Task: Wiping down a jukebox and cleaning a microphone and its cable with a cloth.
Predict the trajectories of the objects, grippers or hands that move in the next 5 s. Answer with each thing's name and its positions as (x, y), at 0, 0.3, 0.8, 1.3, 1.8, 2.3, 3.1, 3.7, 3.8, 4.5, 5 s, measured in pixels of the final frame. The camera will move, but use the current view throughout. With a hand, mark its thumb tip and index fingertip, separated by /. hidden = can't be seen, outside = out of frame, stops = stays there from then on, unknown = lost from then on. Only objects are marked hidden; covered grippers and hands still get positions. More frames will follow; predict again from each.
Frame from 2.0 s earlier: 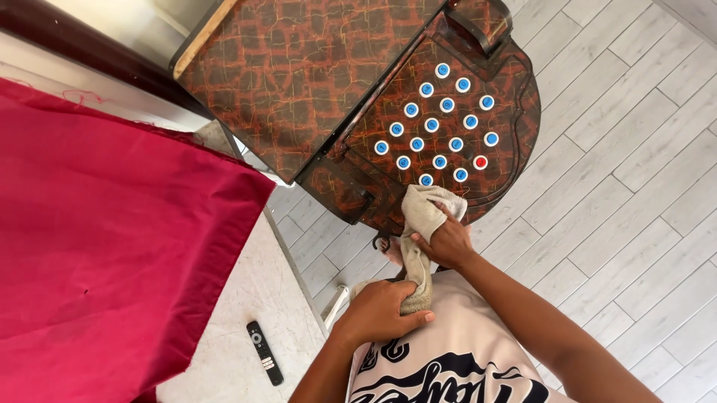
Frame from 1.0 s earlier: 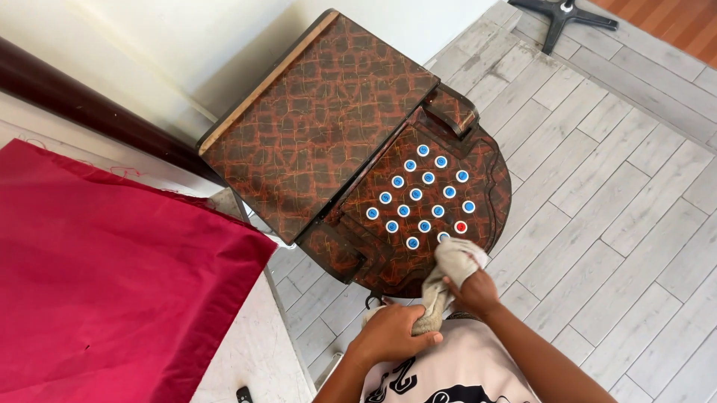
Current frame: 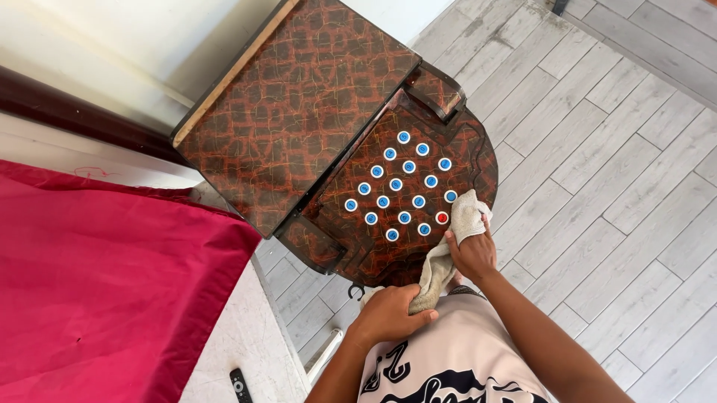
beige cleaning cloth: (446, 245) (446, 260) (435, 246) (427, 261) (417, 249) (421, 244) (419, 247) (417, 253) (417, 248) (431, 234) (440, 237)
left hand: (435, 313)/(406, 311) (433, 318)/(403, 317) (429, 315)/(400, 316) (425, 328)/(392, 329) (420, 326)/(388, 329) (424, 325)/(391, 328) (421, 327)/(389, 331) (415, 330)/(386, 338) (417, 331)/(388, 337) (430, 320)/(402, 323) (433, 320)/(409, 322)
right hand: (448, 232)/(461, 210) (452, 250)/(464, 224) (437, 226)/(445, 207) (432, 251)/(437, 227) (436, 220)/(454, 242) (436, 219)/(455, 229) (420, 218)/(427, 204) (428, 225)/(441, 220) (429, 212)/(438, 194) (448, 195)/(460, 173) (457, 195)/(468, 172)

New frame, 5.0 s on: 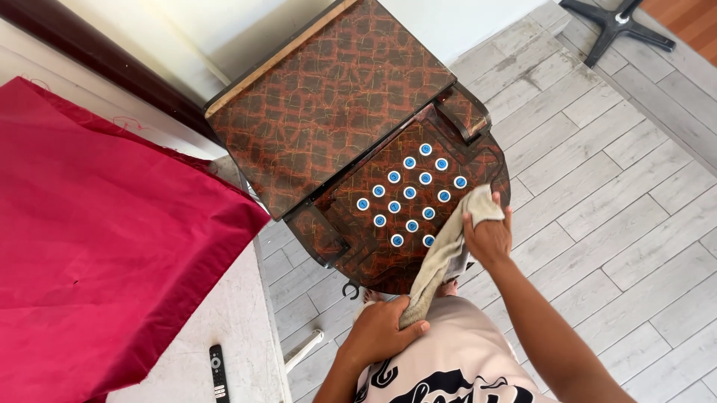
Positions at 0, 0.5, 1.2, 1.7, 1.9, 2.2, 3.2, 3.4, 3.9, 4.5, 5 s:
beige cleaning cloth: (445, 247) (445, 227) (457, 232) (475, 246) (516, 239) (510, 222) (468, 215) (463, 207) (423, 201) (452, 210) (444, 220)
left hand: (427, 323)/(402, 322) (438, 305)/(419, 304) (438, 299)/(427, 293) (435, 307)/(420, 305) (444, 314)/(435, 298) (471, 322)/(459, 298) (446, 279)/(454, 273) (451, 289)/(454, 274) (432, 288)/(421, 289) (471, 301)/(460, 285) (481, 299)/(464, 289)
right hand: (466, 211)/(480, 193) (452, 191)/(466, 183) (462, 194)/(477, 184) (526, 210)/(517, 227) (605, 204)/(581, 209) (559, 199)/(552, 155) (485, 180)/(486, 177) (472, 171)/(484, 167) (409, 206)/(420, 199) (450, 172)/(467, 164) (432, 199)/(453, 175)

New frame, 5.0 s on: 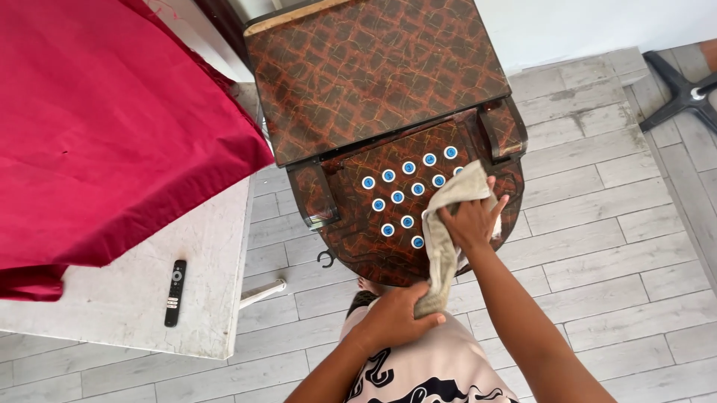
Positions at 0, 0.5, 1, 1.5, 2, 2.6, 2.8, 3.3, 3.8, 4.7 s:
beige cleaning cloth: (438, 229) (422, 226) (434, 211) (449, 210) (451, 204) (456, 201) (457, 200) (484, 195) (495, 198) (493, 207)
left hand: (441, 317)/(429, 302) (365, 272)/(351, 262) (427, 261)/(416, 259) (453, 241)/(449, 253) (468, 242)/(465, 252) (465, 234)/(462, 242) (465, 234)/(461, 242) (474, 235)/(470, 247) (483, 239)/(472, 253) (468, 243)/(461, 249)
right hand: (435, 204)/(464, 189) (468, 195)/(482, 188) (439, 173)/(456, 147) (448, 174)/(441, 147) (447, 174)/(442, 146) (462, 171)/(458, 148) (459, 161)/(463, 138) (516, 153)/(515, 152) (463, 136)/(462, 159) (475, 141)/(469, 140)

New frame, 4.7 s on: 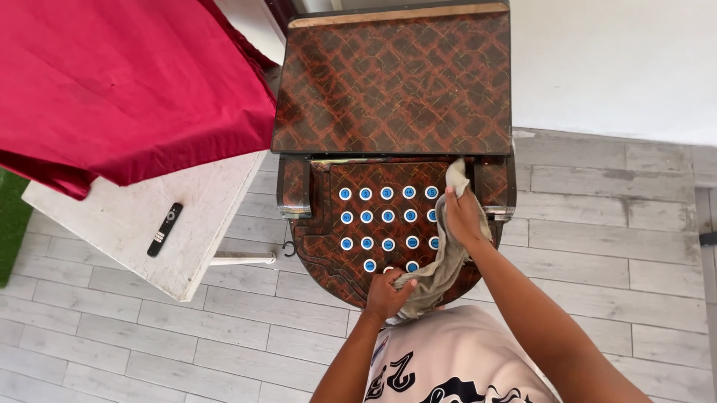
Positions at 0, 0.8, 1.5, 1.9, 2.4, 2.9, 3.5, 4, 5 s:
beige cleaning cloth: (447, 257) (446, 266) (466, 257) (459, 252) (459, 258) (459, 255) (462, 260) (471, 257) (502, 267)
left hand: (412, 282)/(405, 285) (413, 284)/(406, 286) (442, 312)/(423, 313) (446, 307)/(433, 304) (442, 307)/(432, 304) (444, 304)/(421, 306) (443, 306)/(435, 304) (442, 325)/(432, 324) (454, 322)/(444, 319)
right hand: (450, 188)/(449, 185) (446, 204)/(454, 221) (482, 213)/(470, 233) (443, 198)/(455, 200) (439, 212)/(464, 201) (433, 200)/(457, 183) (432, 216)/(455, 192) (494, 205)/(485, 204) (548, 232)/(537, 229)

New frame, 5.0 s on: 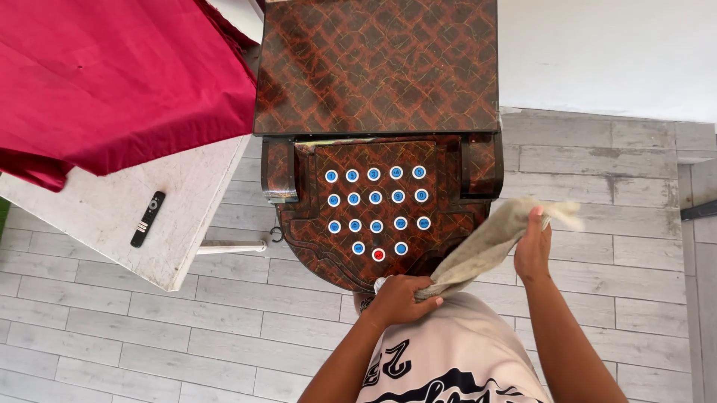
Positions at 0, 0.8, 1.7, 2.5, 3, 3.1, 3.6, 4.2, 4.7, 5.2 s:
beige cleaning cloth: (488, 243) (454, 237) (457, 236) (461, 244) (461, 243) (462, 244) (462, 263) (473, 252) (431, 281) (409, 297)
left hand: (441, 299)/(431, 296) (426, 288)/(418, 290) (420, 280)/(413, 281) (425, 280)/(419, 280) (423, 279)/(417, 279) (423, 279)/(416, 279) (428, 283)/(417, 286) (446, 314)/(429, 311) (385, 340)/(375, 328) (352, 354)/(342, 347)
right hand: (533, 207)/(523, 204) (450, 204)/(462, 210) (471, 214)/(479, 207) (471, 206)/(483, 217) (480, 196)/(483, 203) (494, 195)/(492, 201) (498, 237)/(493, 241) (516, 216)/(509, 210) (484, 254)/(482, 245) (448, 266)/(453, 261)

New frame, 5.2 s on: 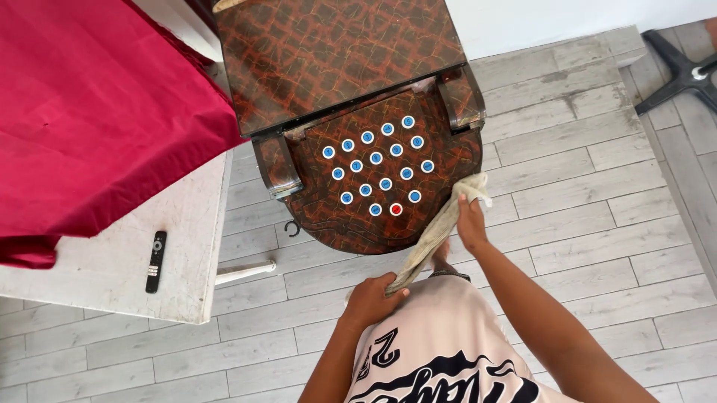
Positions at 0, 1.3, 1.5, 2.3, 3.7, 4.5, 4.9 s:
beige cleaning cloth: (439, 229) (457, 224) (438, 213) (418, 241) (419, 252) (399, 275) (395, 282)
left hand: (408, 292)/(396, 291) (406, 285)/(397, 290) (412, 278)/(398, 282) (386, 288)/(378, 291) (382, 295)/(370, 300) (367, 313)/(358, 321) (363, 324)/(353, 333)
right hand: (463, 194)/(465, 191) (505, 173)/(500, 173) (470, 166)/(464, 169) (438, 203)/(434, 203) (446, 220)/(446, 225) (431, 259)/(432, 257) (436, 254)/(433, 251)

